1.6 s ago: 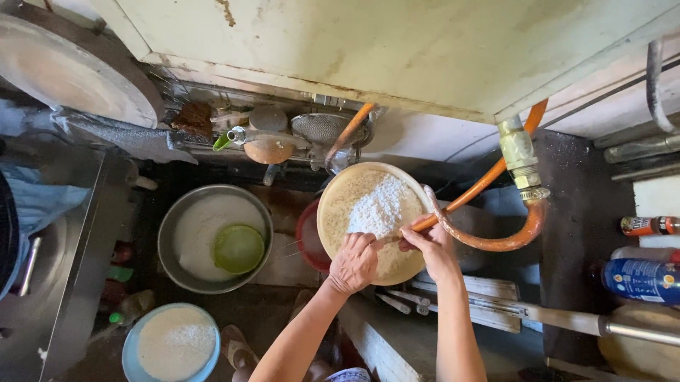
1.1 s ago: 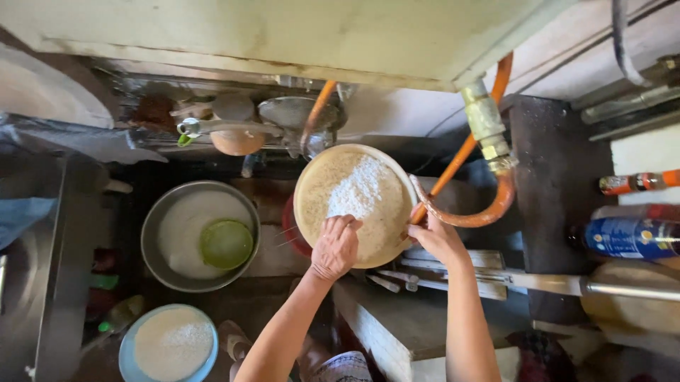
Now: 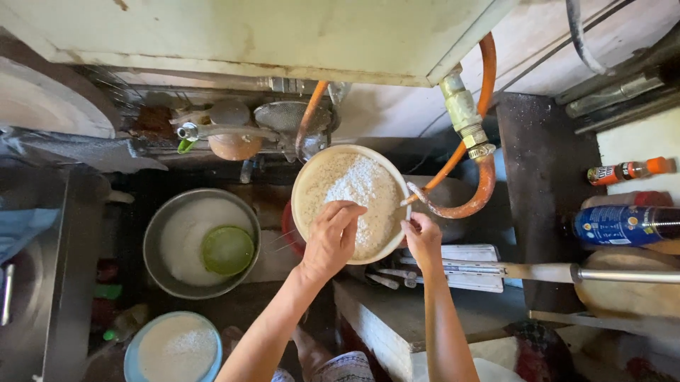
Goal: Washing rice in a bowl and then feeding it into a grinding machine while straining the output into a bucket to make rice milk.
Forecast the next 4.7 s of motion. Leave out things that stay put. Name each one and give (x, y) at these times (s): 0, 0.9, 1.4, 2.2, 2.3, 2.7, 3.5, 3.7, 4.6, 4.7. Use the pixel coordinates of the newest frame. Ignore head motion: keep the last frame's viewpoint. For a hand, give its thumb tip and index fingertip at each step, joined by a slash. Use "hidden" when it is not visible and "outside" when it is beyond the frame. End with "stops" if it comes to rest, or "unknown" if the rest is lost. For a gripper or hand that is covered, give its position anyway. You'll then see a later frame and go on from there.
thin orange water hose: (458, 155) (489, 137) (485, 129) (460, 159) (455, 159) (445, 159) (441, 157) (442, 158) (473, 151) (473, 151)
left hand: (354, 215)/(367, 210) (327, 258)/(293, 220) (331, 261)/(293, 220) (330, 259)/(294, 223) (316, 250)/(297, 224) (306, 241)/(294, 223) (323, 249)/(319, 241) (323, 251)/(318, 240) (305, 258)/(296, 237) (294, 263)/(288, 247)
right hand: (399, 222)/(404, 219) (414, 207)/(433, 204) (405, 183)/(417, 186) (387, 191)/(404, 173) (385, 196)/(403, 175) (384, 211)/(392, 200) (398, 224)/(404, 213) (410, 223)/(412, 212) (382, 247)/(405, 233) (382, 246)/(405, 234)

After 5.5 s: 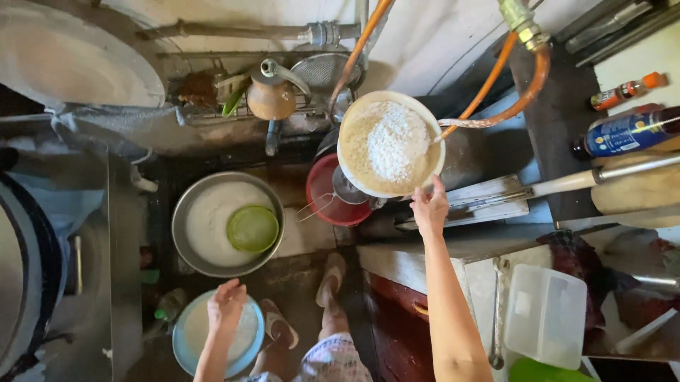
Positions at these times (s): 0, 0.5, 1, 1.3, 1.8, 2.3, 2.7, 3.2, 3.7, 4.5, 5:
metal strainer with wire handle: (342, 190) (342, 190) (342, 190) (342, 190) (342, 190) (344, 197) (344, 196) (348, 203) (352, 197) (351, 198) (346, 198)
left hand: (243, 287)/(239, 281) (277, 283)/(273, 278) (289, 241)/(287, 236) (290, 211)/(287, 205) (310, 216)/(301, 200) (307, 225)/(302, 199) (303, 221)/(306, 206) (318, 224)/(316, 218) (337, 229)/(334, 232) (325, 210)/(314, 208) (318, 219)/(306, 215)
right hand: (420, 188)/(434, 176) (422, 189)/(420, 185) (420, 193)/(425, 185) (419, 192)/(424, 184) (399, 198)/(407, 194) (394, 199)/(406, 193) (397, 197)/(411, 199) (336, 208)/(335, 209) (341, 206)/(339, 209) (341, 210)/(340, 215) (341, 214)/(340, 218)

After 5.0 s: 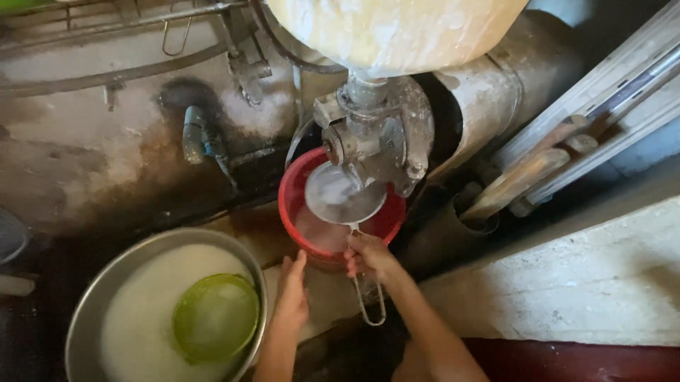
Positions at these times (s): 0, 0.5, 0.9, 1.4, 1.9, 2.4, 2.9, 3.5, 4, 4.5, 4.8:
left hand: (302, 253)/(286, 259) (296, 261)/(291, 257) (289, 262)/(289, 256) (288, 262)/(290, 256) (302, 234)/(293, 232) (326, 193)/(324, 205) (311, 195)/(306, 207) (317, 200)/(308, 206) (324, 189)/(315, 204) (326, 191)/(318, 204) (320, 192)/(310, 201)

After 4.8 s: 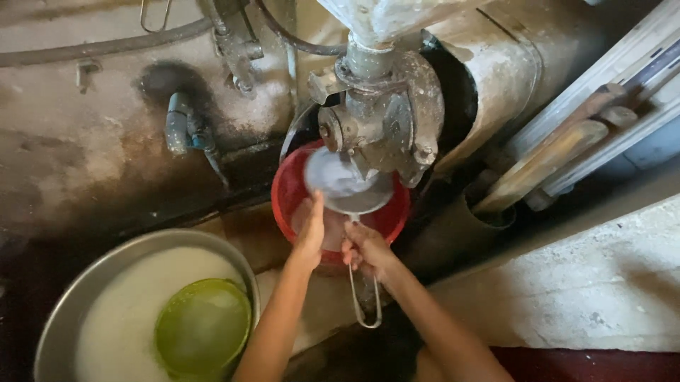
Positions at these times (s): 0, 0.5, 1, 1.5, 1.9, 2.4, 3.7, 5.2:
right hand: (346, 226)/(346, 238) (346, 221)/(345, 234) (358, 219)/(350, 235) (356, 218)/(346, 236) (363, 213)/(350, 234) (359, 218)/(350, 235) (358, 220)/(352, 238) (350, 230)/(351, 238)

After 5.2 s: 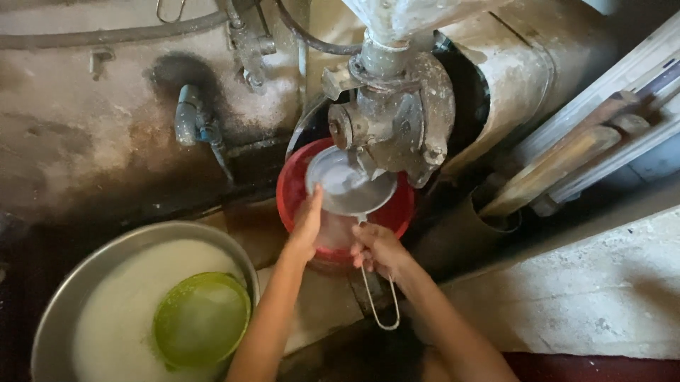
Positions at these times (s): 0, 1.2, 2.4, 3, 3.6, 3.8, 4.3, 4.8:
left hand: (326, 173)/(318, 192) (332, 182)/(316, 196) (335, 183)/(311, 192) (331, 189)/(304, 196) (366, 177)/(362, 180) (356, 175)/(352, 174) (352, 163)/(350, 167) (345, 189)/(342, 182)

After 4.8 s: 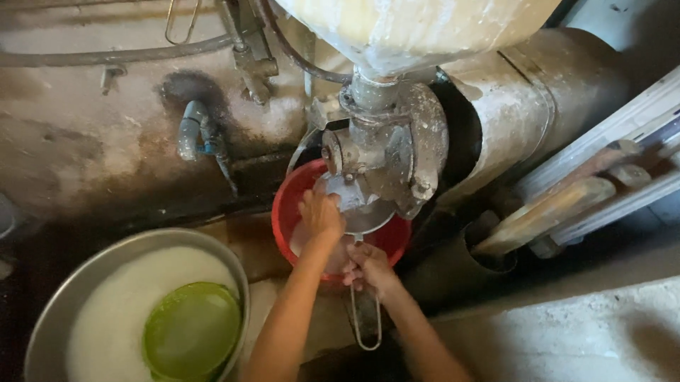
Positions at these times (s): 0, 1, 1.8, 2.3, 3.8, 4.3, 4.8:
metal strainer with wire handle: (357, 214) (369, 208) (376, 212) (370, 214) (349, 214) stops
left hand: (340, 212)/(338, 204) (310, 229)/(307, 226) outside unknown
right hand: (347, 245)/(351, 257) (367, 248)/(368, 256) (370, 247)/(371, 254) (357, 248)/(358, 257) (346, 248)/(346, 258) stops

